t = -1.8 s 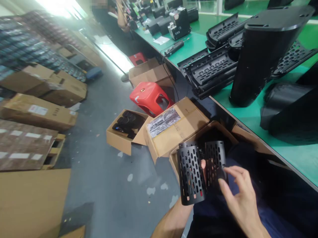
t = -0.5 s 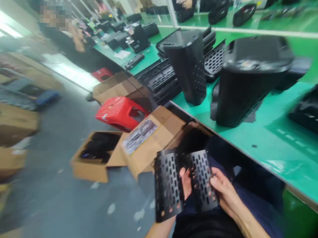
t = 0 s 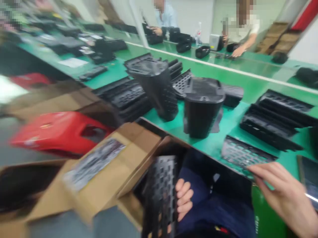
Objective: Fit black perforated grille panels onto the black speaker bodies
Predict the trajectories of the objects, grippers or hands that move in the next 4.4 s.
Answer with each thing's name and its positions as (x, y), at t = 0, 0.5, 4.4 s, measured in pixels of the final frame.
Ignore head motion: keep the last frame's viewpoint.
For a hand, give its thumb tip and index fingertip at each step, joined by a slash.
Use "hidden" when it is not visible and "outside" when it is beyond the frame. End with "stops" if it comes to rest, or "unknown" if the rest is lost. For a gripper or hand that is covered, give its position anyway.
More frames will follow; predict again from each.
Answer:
black perforated grille panel: (160, 197) (173, 194) (258, 235)
left hand: (172, 192)/(173, 193) (186, 188)/(188, 191) (232, 221)/(253, 217)

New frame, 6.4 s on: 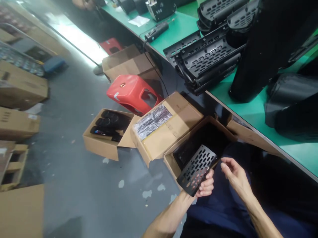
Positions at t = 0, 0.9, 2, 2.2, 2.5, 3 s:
black perforated grille panel: (197, 170) (198, 175) (229, 210) (230, 208) (232, 207) (229, 204)
left hand: (207, 169)/(206, 179) (210, 178)/(208, 184) (240, 223)/(234, 233) (240, 217)/(236, 232) (239, 214)/(236, 230) (233, 209)/(233, 226)
right hand: (221, 162)/(221, 161) (220, 166)/(220, 165) (256, 211)/(247, 213) (259, 213)/(249, 213) (263, 215)/(251, 213) (260, 213)/(249, 212)

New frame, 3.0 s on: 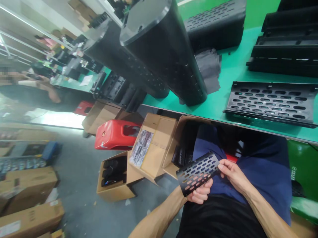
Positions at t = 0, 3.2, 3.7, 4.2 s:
stack of black grille panels: hidden (182, 156) (187, 161) (200, 174)
left hand: (208, 175)/(205, 187) (189, 163)/(187, 161) unknown

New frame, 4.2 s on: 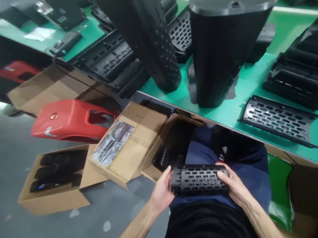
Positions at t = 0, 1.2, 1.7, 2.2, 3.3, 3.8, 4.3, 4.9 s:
stack of black grille panels: (199, 180) (209, 177) (211, 176) (217, 178) (223, 187) (224, 180) (231, 185) (222, 177)
black perforated grille panel: hidden (223, 178) (268, 192) (280, 207) (288, 198) (288, 198) (288, 198) hidden
black perforated grille panel: hidden hidden hidden hidden (239, 177) (262, 190) (236, 187) (268, 199)
left hand: (176, 169)/(185, 175) (194, 171)/(192, 165) (200, 168)/(195, 164) (206, 176)/(200, 166) (216, 193)/(213, 173) (214, 180)/(210, 167) (213, 178)/(212, 166) (203, 170)/(208, 161)
right hand: (218, 171)/(216, 165) (241, 174)/(232, 173) (291, 199)/(281, 194) (288, 207)/(289, 213) (262, 175)/(253, 176) (270, 187)/(267, 185) (255, 183)/(245, 177) (284, 195)/(275, 191)

